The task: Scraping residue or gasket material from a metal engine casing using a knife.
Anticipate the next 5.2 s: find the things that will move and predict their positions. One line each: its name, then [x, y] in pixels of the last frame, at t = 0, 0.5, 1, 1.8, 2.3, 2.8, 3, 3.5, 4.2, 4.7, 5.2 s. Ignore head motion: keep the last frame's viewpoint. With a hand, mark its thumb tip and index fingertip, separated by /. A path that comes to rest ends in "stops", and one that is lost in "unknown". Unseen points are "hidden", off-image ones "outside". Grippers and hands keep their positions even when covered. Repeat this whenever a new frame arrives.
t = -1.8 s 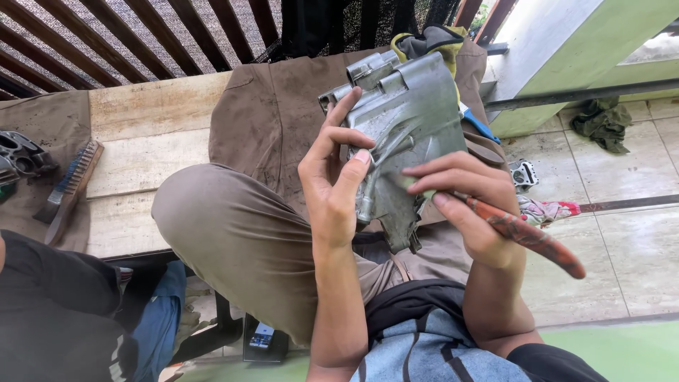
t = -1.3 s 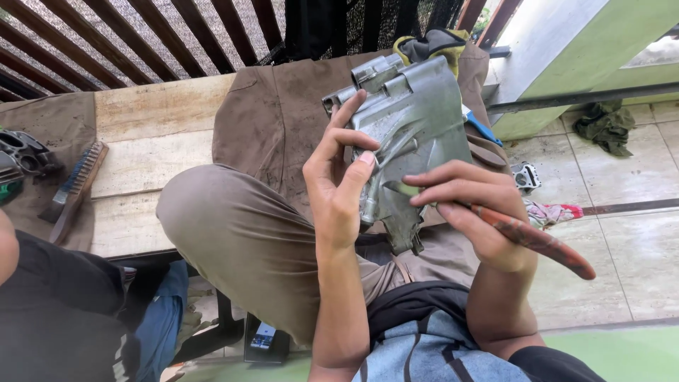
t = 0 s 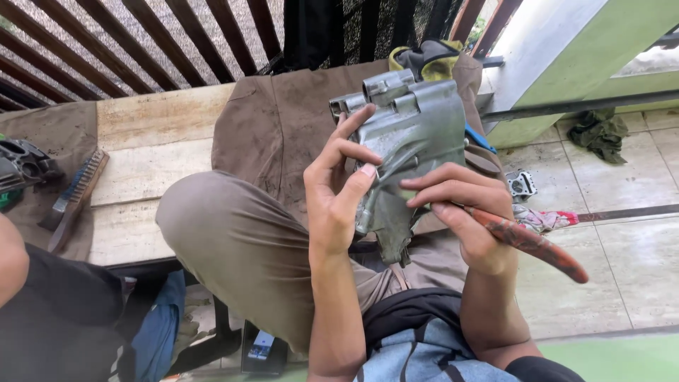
silver metal engine casing: [403, 155] [401, 154] [401, 134] [407, 134] [403, 131] [401, 130] [401, 132] [398, 137] [392, 137] stops
knife with orange patterned handle: [494, 224] [496, 207] [455, 225] [448, 210] [439, 207] [441, 208] [440, 211] [440, 208] [423, 219] [429, 210] [428, 210]
left hand: [375, 167]/[383, 163] [375, 164]/[382, 149] [344, 143]/[358, 129] [353, 148]/[352, 141] [344, 155]/[348, 141] [345, 159]/[348, 143] [345, 161]/[348, 145] [345, 159]/[352, 144] [337, 160]/[346, 144] stops
right hand: [436, 200]/[413, 207] [443, 189]/[426, 188] [417, 207]/[400, 195] [411, 189]/[394, 181] [402, 190]/[381, 183] [405, 193]/[384, 187] [403, 194]/[384, 187] [405, 191]/[385, 187] [388, 204]/[370, 200] [396, 191]/[378, 190] [398, 190]/[381, 189]

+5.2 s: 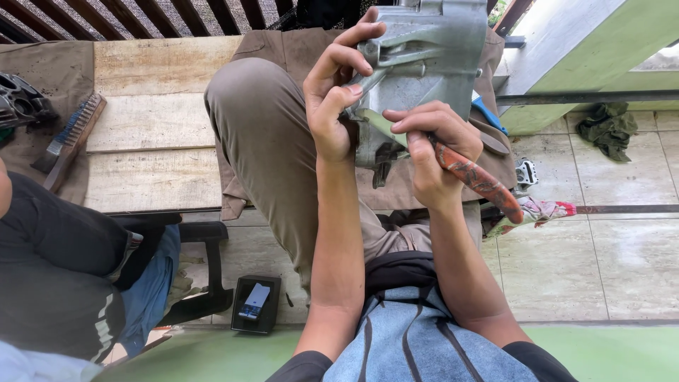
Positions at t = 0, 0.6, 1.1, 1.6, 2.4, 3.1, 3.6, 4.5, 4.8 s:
right hand: [414, 136]/[398, 132] [413, 140]/[399, 134] [413, 137]/[398, 130] [415, 134]/[400, 127] [417, 135]/[403, 129] [423, 128]/[409, 117] [414, 124]/[402, 115] [416, 117]/[405, 103] [412, 117]/[402, 103]

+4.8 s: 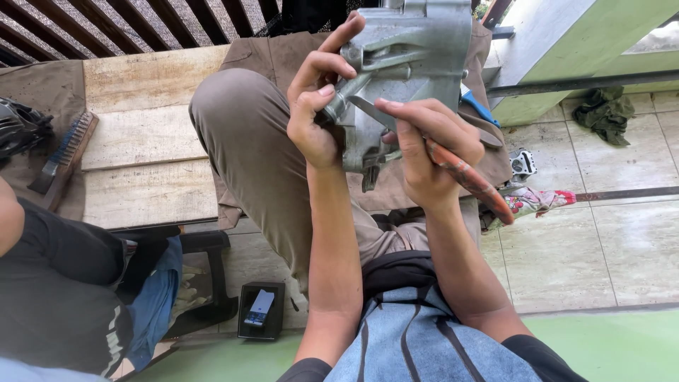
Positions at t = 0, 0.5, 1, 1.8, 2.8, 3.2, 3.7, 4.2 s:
knife with orange patterned handle: [437, 153] [434, 153] [441, 154] [432, 163] [439, 152] [438, 148] [427, 165] [433, 158]
left hand: [328, 98]/[348, 82] [329, 95]/[358, 67] [325, 93]/[354, 69] [326, 92]/[354, 68] [327, 95]/[352, 71] [320, 97]/[345, 73] stops
right hand: [396, 117]/[385, 103] [392, 118]/[384, 111] [396, 117]/[390, 111] [390, 120]/[383, 108] [397, 111]/[389, 100] [389, 114]/[381, 104] [379, 129]/[374, 119] [389, 118]/[384, 116]

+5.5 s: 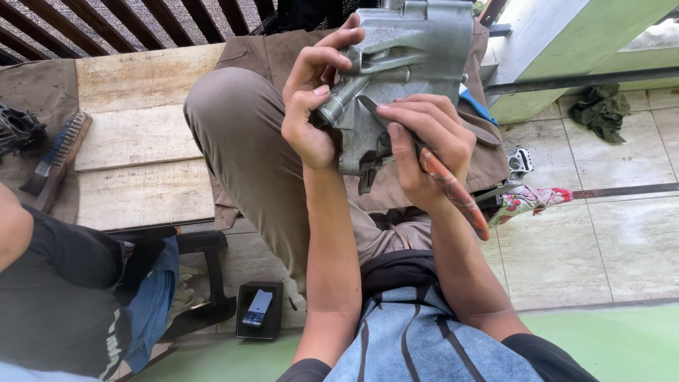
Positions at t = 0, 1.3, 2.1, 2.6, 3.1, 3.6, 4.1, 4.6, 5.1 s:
knife with orange patterned handle: [431, 162] [431, 163] [426, 166] [434, 156] [486, 146] [480, 146] [477, 146] [434, 150] [461, 118]
left hand: [323, 99]/[347, 72] [325, 103]/[348, 74] [324, 104]/[346, 75] [324, 104]/[346, 75] [327, 105]/[346, 76] [329, 104]/[345, 76] [328, 105]/[344, 79] [329, 109]/[344, 80] [329, 108]/[341, 85]
right hand: [389, 132]/[379, 115] [383, 134]/[373, 121] [380, 140]/[371, 126] [394, 121]/[389, 104] [448, 100]/[443, 85] [440, 104]/[430, 89] [434, 106]/[425, 88] [390, 112]/[387, 91] [406, 88]/[389, 79]

